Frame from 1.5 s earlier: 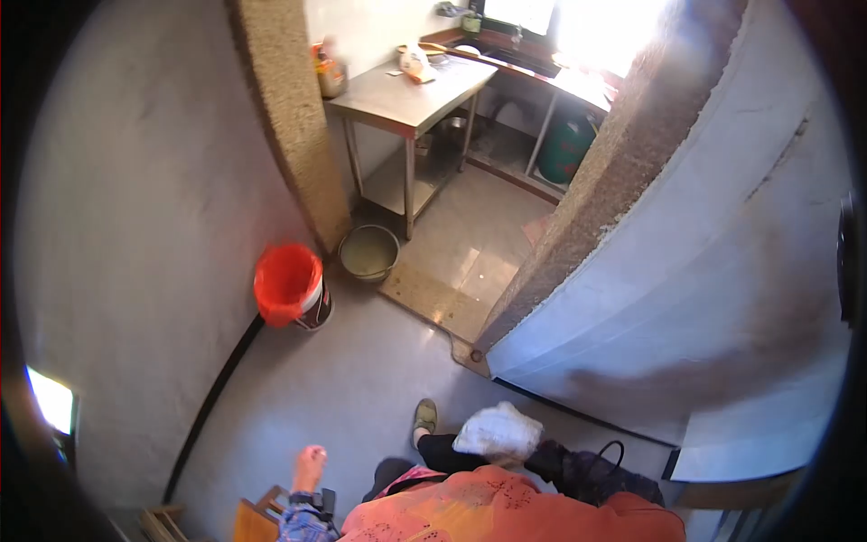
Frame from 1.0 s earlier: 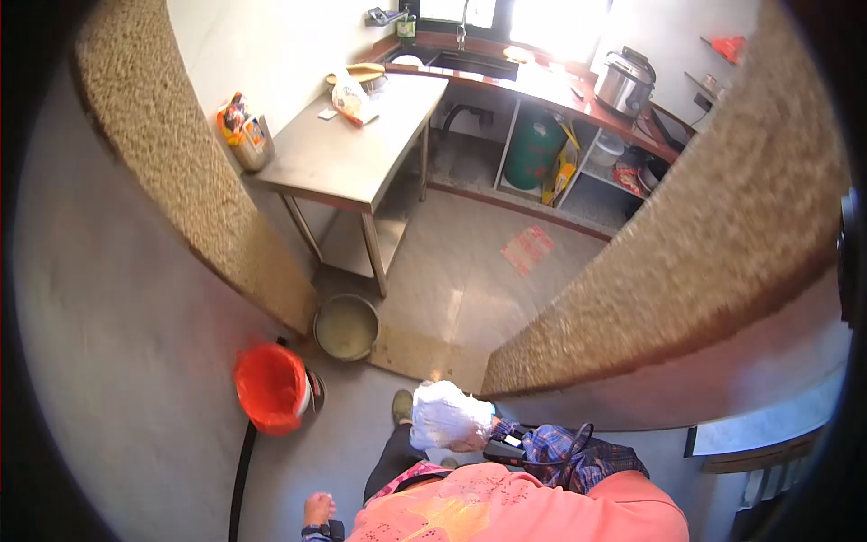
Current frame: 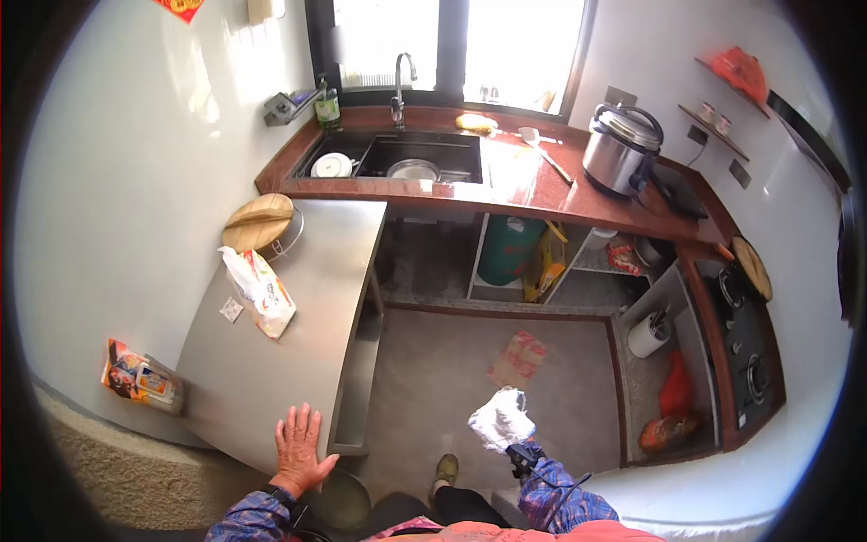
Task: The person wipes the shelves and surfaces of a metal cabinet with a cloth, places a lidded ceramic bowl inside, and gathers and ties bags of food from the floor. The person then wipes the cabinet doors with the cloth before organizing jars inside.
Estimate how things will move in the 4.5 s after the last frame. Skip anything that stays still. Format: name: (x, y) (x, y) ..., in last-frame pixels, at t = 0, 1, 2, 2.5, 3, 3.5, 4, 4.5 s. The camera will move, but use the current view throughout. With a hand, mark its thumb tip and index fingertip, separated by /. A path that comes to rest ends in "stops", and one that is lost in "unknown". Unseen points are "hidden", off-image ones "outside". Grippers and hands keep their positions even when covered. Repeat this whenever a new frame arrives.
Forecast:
white cleaning cloth: (501, 420) (353, 370) outside hidden hidden hidden hidden hidden
left hand: (337, 457)/(316, 412) outside outside outside unknown
right hand: (503, 399)/(502, 412) (332, 357)/(336, 372) outside unknown

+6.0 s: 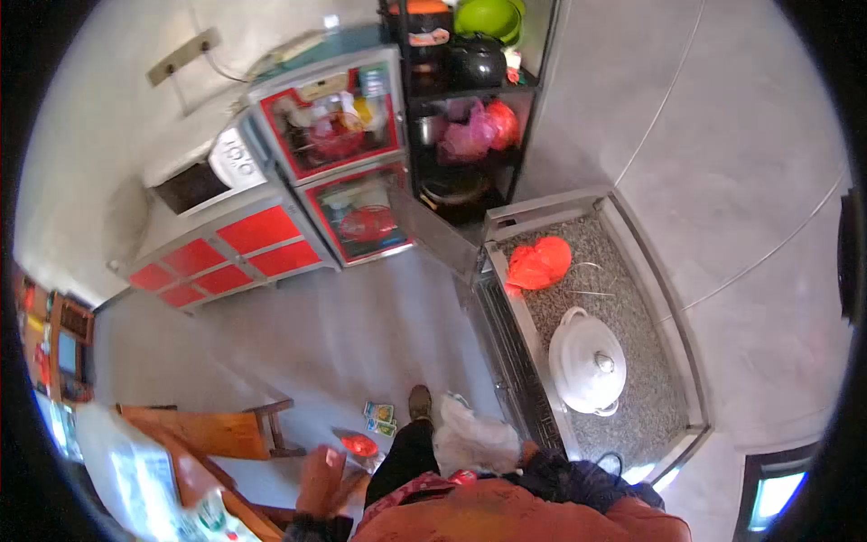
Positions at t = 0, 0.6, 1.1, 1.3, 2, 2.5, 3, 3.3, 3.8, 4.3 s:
white cleaning cloth: (474, 438) (450, 325) (475, 299) (484, 328) hidden hidden (561, 407) (523, 336) (516, 319) (508, 302)
left hand: (342, 454)/(334, 454) (479, 227)/(488, 199) (532, 219)/(540, 205) (531, 222)/(534, 218) (529, 216)/(534, 209) (531, 227)/(530, 226) (542, 226)/(541, 224) (534, 224)/(549, 211) (536, 227)/(545, 222) (540, 222)/(556, 206)
right hand: (462, 432)/(460, 420) (454, 310)/(445, 309) (482, 290)/(471, 285) (503, 322)/(497, 315) (513, 322)/(528, 326) (560, 416)/(572, 415) (545, 405)/(560, 401) (524, 344)/(536, 335) (576, 341)/(589, 337) (492, 309)/(502, 299)

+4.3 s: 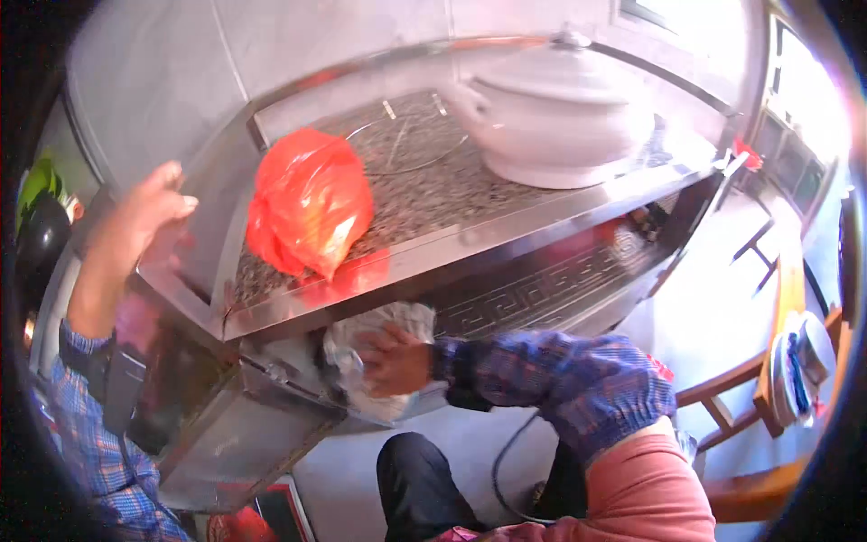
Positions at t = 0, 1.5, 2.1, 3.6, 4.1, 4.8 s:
white cleaning cloth: (375, 358) hidden (482, 324) (575, 313) (735, 429) (765, 443)
left hand: (181, 201)/(181, 178) (154, 242)/(167, 196) (163, 245)/(173, 219) (160, 239)/(174, 226) (176, 228)/(190, 214) (172, 242)/(184, 224)
right hand: (387, 389)/(369, 369) (385, 302)/(368, 279) (502, 330)/(479, 315) (580, 319)/(569, 308) (764, 412)/(755, 413) (804, 405)/(797, 403)

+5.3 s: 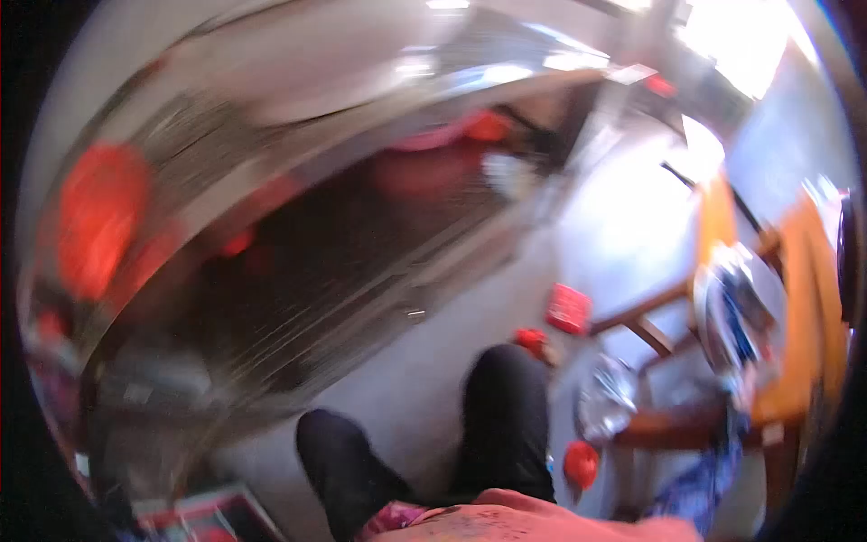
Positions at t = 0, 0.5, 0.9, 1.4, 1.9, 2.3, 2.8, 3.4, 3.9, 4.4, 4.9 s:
white cleaning cloth: (707, 382) (699, 397) (646, 416) (540, 362) (403, 325) (350, 296) (340, 308) (410, 311) (389, 354) (396, 356) (398, 349)
stack of metal pans and cloths: (738, 312) (733, 317) (645, 311) (432, 286) (313, 273) (272, 270) (247, 255) (247, 255) (263, 231) (235, 247) (235, 243)
jar with red lid: (237, 241) (237, 241) (215, 260) (219, 369) (220, 369) (191, 335) (188, 298) hidden hidden hidden hidden
right hand: (733, 354)/(724, 356) (719, 369)/(710, 369) (683, 360)/(673, 357) (521, 279)/(502, 268) (381, 253)/(374, 258) (324, 269)/(295, 246) (317, 231)/(311, 220) (406, 238)/(385, 230) (371, 294)/(358, 290) (376, 303)/(363, 299) (378, 297)/(364, 292)

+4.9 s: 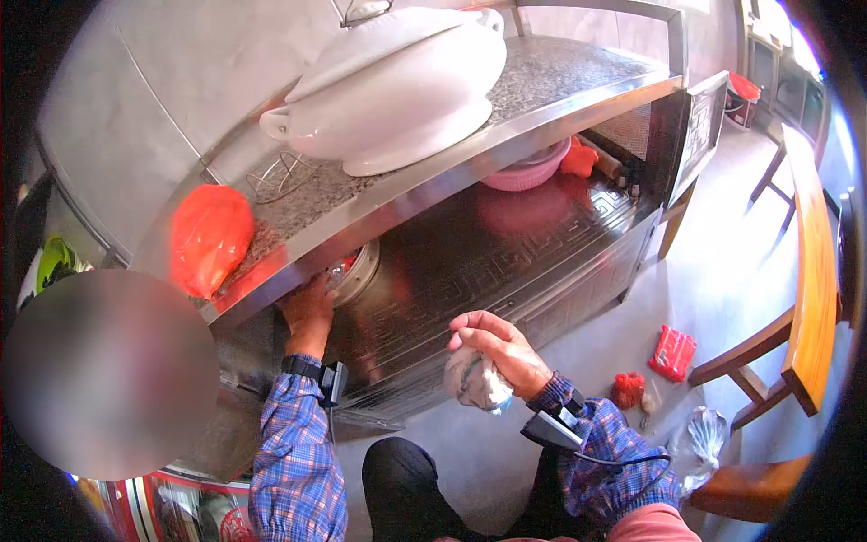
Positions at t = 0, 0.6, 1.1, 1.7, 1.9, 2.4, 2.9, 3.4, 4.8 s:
white cleaning cloth: (477, 379) (517, 345) (552, 105) (756, 299) (755, 360) (558, 272) (590, 209) (491, 252) (508, 226)
stack of metal pans and cloths: (345, 271) (322, 291) stops
white ceramic tureen bowl: (396, 111) (396, 111) (396, 110) (646, 209) (636, 327) (466, 278) (454, 272) (443, 270) (457, 266)
white ceramic tureen lid: (377, 47) (377, 47) (378, 48) (658, 77) (660, 258) (461, 246) (447, 244) (435, 246) (432, 235)
left hand: (329, 289)/(322, 268) (241, 207)/(227, 166) (260, 104)/(275, 125) (237, 150)/(327, 221) (457, 353)/(483, 351) (390, 293)/(398, 299) (407, 308)/(389, 301) (443, 296)/(412, 230) (403, 220)/(406, 198)
right hand: (464, 329)/(453, 323) (534, 263)/(516, 263) (471, 1)/(472, 30) (769, 134)/(750, 74) (754, 233)/(746, 198) (527, 204)/(519, 202) (614, 164)/(588, 158) (458, 270)/(444, 248) (507, 192)/(507, 178)

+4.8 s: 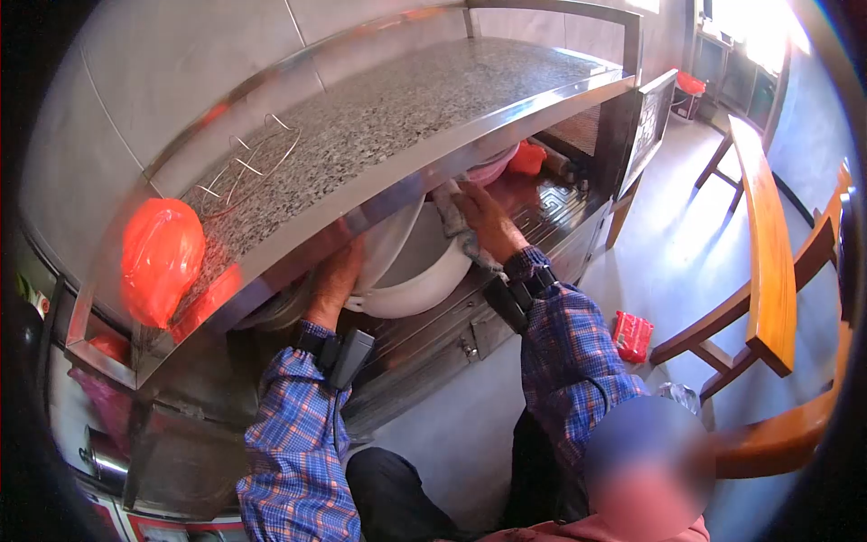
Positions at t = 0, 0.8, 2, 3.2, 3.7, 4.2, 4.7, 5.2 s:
white cleaning cloth: (463, 228) (480, 247) (496, 255) (450, 236) (468, 250) (471, 274) (459, 235) (475, 263)
white ceramic tureen bowl: (413, 271) (406, 276) (416, 270) (418, 287) (415, 278) (414, 251) (401, 225) (392, 211)
white ceramic tureen lid: (386, 241) (405, 245) (412, 241) (408, 253) (404, 245) (405, 232) (397, 215) (388, 197)
left hand: (357, 228)/(358, 204) (400, 221)/(384, 202) (403, 244)/(384, 204) (362, 258)/(359, 242) (367, 265)/(360, 246) (364, 244)/(343, 221) (400, 243)/(359, 202) (369, 223)/(363, 179)
right hand: (462, 193)/(460, 180) (454, 262)/(461, 238) (486, 225)/(489, 208) (448, 245)/(434, 222) (469, 261)/(457, 244) (462, 259)/(472, 224) (458, 205)/(459, 194) (484, 241)/(487, 225)

